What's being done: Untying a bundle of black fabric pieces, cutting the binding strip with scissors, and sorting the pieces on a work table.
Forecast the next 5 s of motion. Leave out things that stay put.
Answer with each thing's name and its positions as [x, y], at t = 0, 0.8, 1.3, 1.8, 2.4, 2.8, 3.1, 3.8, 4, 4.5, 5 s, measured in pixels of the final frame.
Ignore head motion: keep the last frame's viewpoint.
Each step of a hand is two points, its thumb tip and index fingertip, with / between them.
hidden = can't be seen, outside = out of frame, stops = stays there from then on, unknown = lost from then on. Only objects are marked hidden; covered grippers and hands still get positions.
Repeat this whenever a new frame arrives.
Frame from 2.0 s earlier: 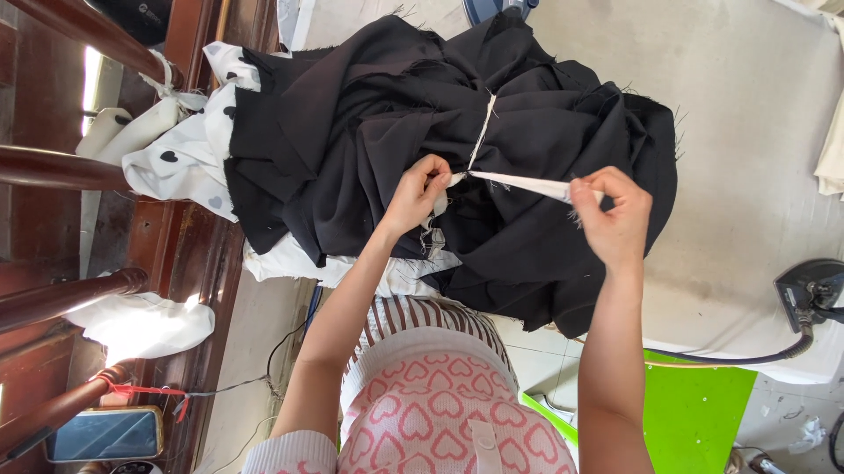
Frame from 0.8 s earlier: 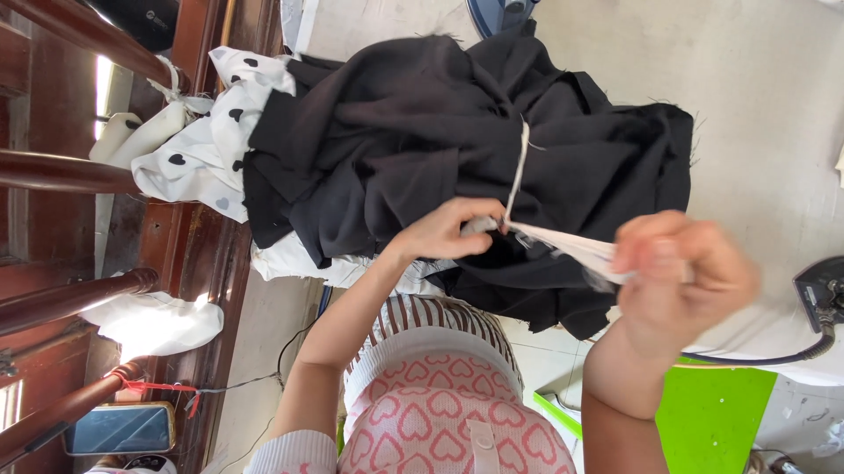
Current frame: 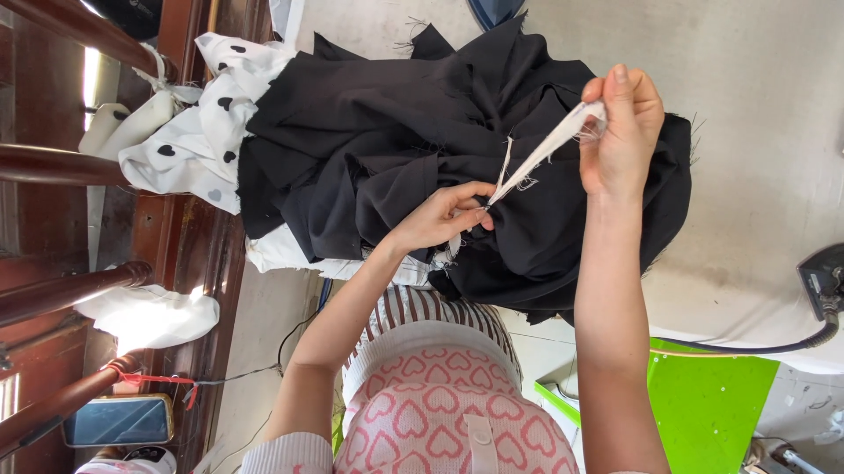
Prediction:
bundle of black fabric pieces: [472, 166] [469, 170] [464, 163] [461, 162] [461, 163] [462, 166] [460, 170] [483, 151] [476, 148] [451, 153] [448, 155]
frayed white binding strip: [498, 195] [489, 189] [481, 179] [482, 162] [475, 164] [472, 166] [470, 166] [487, 154] [483, 158] [460, 186] [460, 186]
left hand: [488, 214]/[504, 198] [482, 217]/[491, 200] [488, 193]/[489, 193] [477, 157]/[488, 162] [473, 148]/[474, 166] [479, 147]/[471, 169] [477, 179]/[477, 169] [493, 160]/[495, 155] [489, 161]/[490, 160] [327, 286]/[330, 263] [229, 354]/[180, 371]
right hand: [618, 66]/[610, 101] [497, 206]/[498, 197] [500, 163]/[499, 160] [501, 164]/[500, 161] [478, 193]/[483, 206] [496, 184]/[500, 202] [495, 191]/[497, 203] [498, 184]/[504, 195] [504, 178]/[510, 189] [487, 192]/[490, 209] [483, 191]/[487, 207]

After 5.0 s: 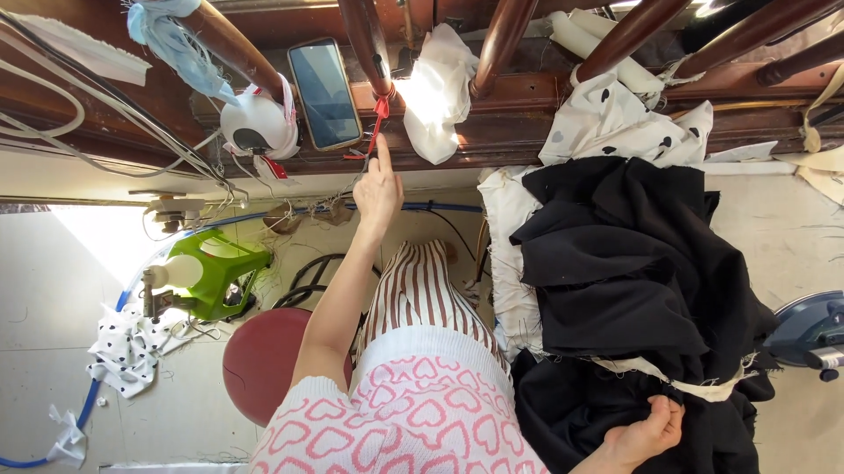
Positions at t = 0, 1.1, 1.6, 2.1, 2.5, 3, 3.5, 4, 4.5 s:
bundle of black fabric pieces: [640, 336] [639, 338] [632, 360] [620, 354] stops
frayed white binding strip: [673, 383] [673, 383] [673, 383] [673, 383] [674, 387] [653, 379] [660, 384] [656, 385] [668, 380]
small metal thread snips: [360, 155] [370, 153] [556, 239] [641, 448] [632, 460] [606, 403] [619, 390] [644, 405] [684, 444]
left hand: [394, 174]/[378, 137] [386, 161]/[394, 169] [531, 258]/[531, 262] [623, 461]/[606, 462] [647, 397]/[670, 401] [648, 376]/[652, 381] [656, 380]/[653, 385] [648, 381]/[647, 385] [671, 372]/[660, 375]
right hand: [664, 400]/[648, 408] [663, 401]/[651, 406] [654, 401]/[647, 401] [622, 458]/[578, 407] [615, 457]/[605, 433] [600, 409]/[579, 376] [610, 393]/[591, 368] [627, 407]/[606, 392] [668, 443]/[647, 421]

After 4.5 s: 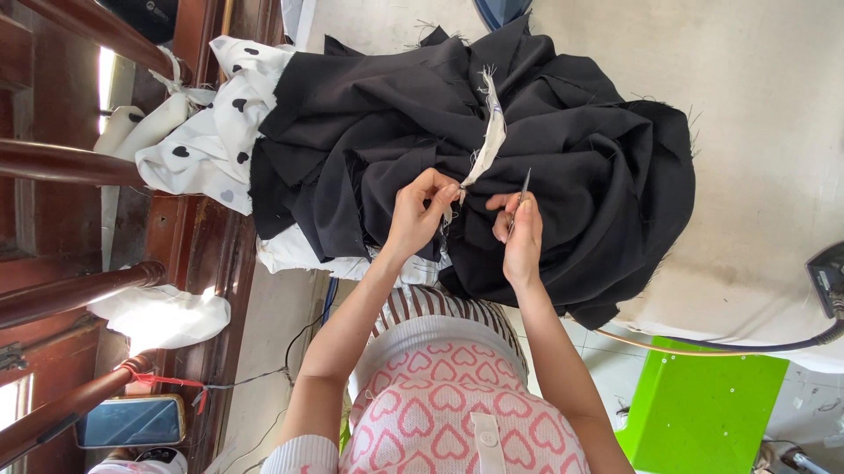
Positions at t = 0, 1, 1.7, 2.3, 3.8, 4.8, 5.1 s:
bundle of black fabric pieces: [475, 171] [473, 174] [473, 171] [474, 173] [454, 167] [446, 161] [447, 174]
frayed white binding strip: [467, 183] [526, 185] [502, 181] [500, 187] [500, 187] [483, 129] [478, 172]
small metal thread snips: [521, 200] [558, 181] [538, 196] [554, 201] [505, 248] [534, 171] [517, 176]
left hand: [454, 184]/[456, 194] [460, 208]/[456, 191] [486, 210]/[490, 197] [482, 212]/[484, 208] [428, 189]/[394, 121] [473, 148]/[472, 152] [465, 197]/[468, 205]
right hand: [530, 200]/[507, 210] [575, 179]/[544, 190] [523, 194]/[521, 205] [516, 207]/[536, 215] [487, 237]/[472, 236] [512, 167]/[513, 151] [498, 178]/[498, 180]

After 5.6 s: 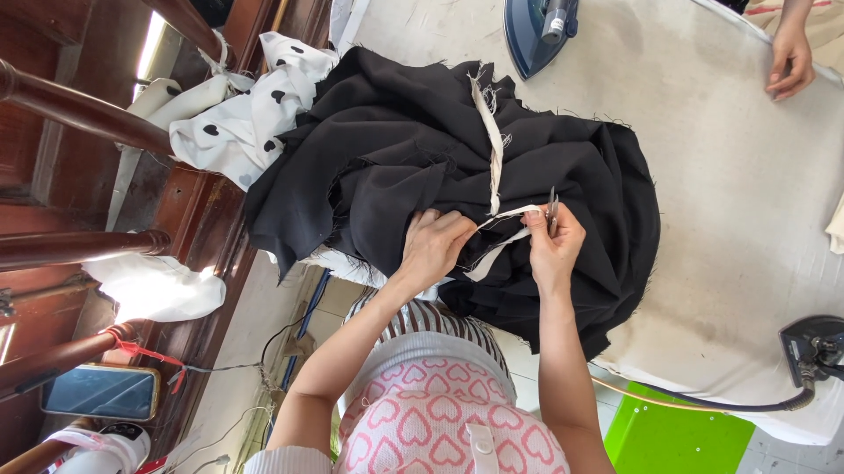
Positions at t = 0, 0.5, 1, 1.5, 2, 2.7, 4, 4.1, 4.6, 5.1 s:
frayed white binding strip: [496, 212] [517, 213] [521, 213] [508, 215] [504, 212] [493, 220] [491, 213] stops
small metal thread snips: [551, 213] [560, 262] [567, 255] [598, 234] [597, 237] [533, 253] [553, 257] [546, 236] [520, 215] [523, 219]
left hand: [471, 231]/[470, 237] [504, 222]/[507, 207] [508, 233]/[519, 215] [507, 226]/[515, 214] [500, 224]/[503, 213] [499, 230]/[483, 216] [497, 228]/[492, 220] [496, 229]/[493, 220] [488, 213]/[493, 228] [485, 219]/[488, 220]
right hand: [531, 207]/[529, 215] [533, 248]/[533, 263] [544, 248]/[539, 258] [577, 228]/[569, 242] [573, 229]/[567, 244] [552, 253]/[523, 247] [540, 267]/[549, 257] [523, 237]/[528, 228] [504, 209]/[505, 212] [509, 213]/[510, 218]

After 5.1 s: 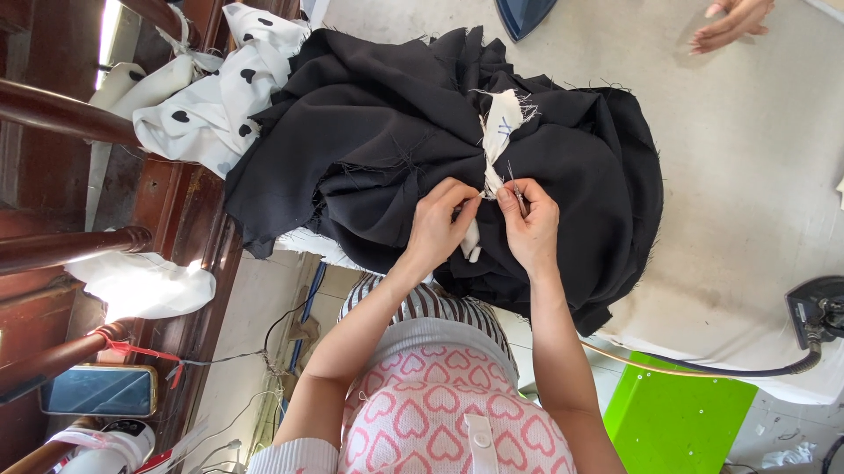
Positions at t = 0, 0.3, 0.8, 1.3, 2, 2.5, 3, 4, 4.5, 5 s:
frayed white binding strip: [489, 188] [484, 185] [477, 184] [469, 185] [468, 186] [467, 180] stops
small metal thread snips: [517, 195] [511, 194] [509, 193] [492, 199] [497, 192] [503, 190] [468, 226] stops
left hand: [476, 197]/[479, 198] [463, 184]/[469, 192] [460, 187]/[468, 192] [453, 189]/[459, 192] [451, 185]/[457, 193] [447, 183]/[449, 190] [448, 178]/[450, 189] [455, 187]/[453, 201] [459, 191]/[457, 206] [451, 188]/[451, 201]
right hand: [502, 190]/[504, 194] [502, 186]/[505, 190] [495, 189]/[497, 189] [472, 193]/[475, 192] [478, 184]/[478, 191] [484, 188]/[484, 197] [479, 220]/[449, 230] stops

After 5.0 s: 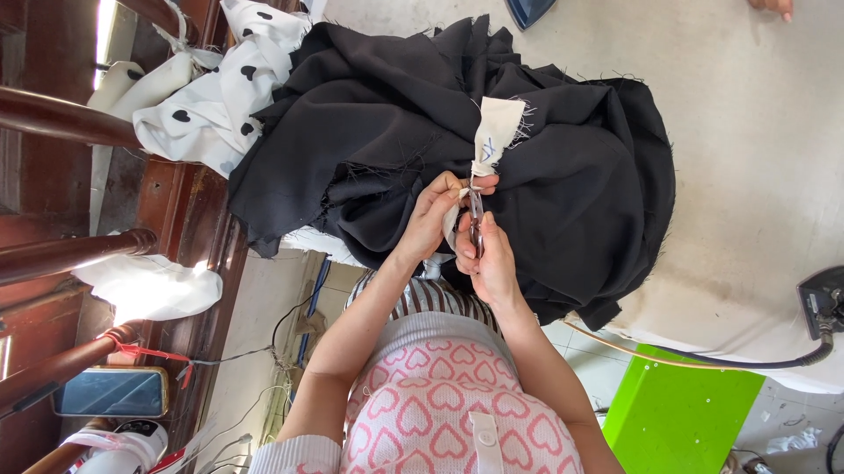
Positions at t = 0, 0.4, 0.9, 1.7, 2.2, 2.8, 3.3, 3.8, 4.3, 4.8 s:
small metal thread snips: [476, 221] [475, 222] [478, 221] [524, 194] [476, 223] [479, 217] [502, 208] [497, 207] [500, 208] [504, 202]
left hand: [460, 187]/[460, 200] [465, 180]/[464, 196] [468, 184]/[468, 200] [469, 194]/[470, 211] [461, 190]/[459, 202] [461, 192]/[460, 203] [470, 190]/[465, 204] [458, 184]/[457, 196] [464, 189]/[462, 199] [478, 174]/[478, 173]
right hand: [489, 212]/[460, 225] [486, 210]/[459, 224] [489, 210]/[462, 223] [541, 189]/[507, 201] [487, 213]/[462, 227] [490, 205]/[465, 219] [478, 208]/[488, 196] [474, 204]/[477, 205] [475, 208]/[480, 210] [478, 198]/[485, 192]

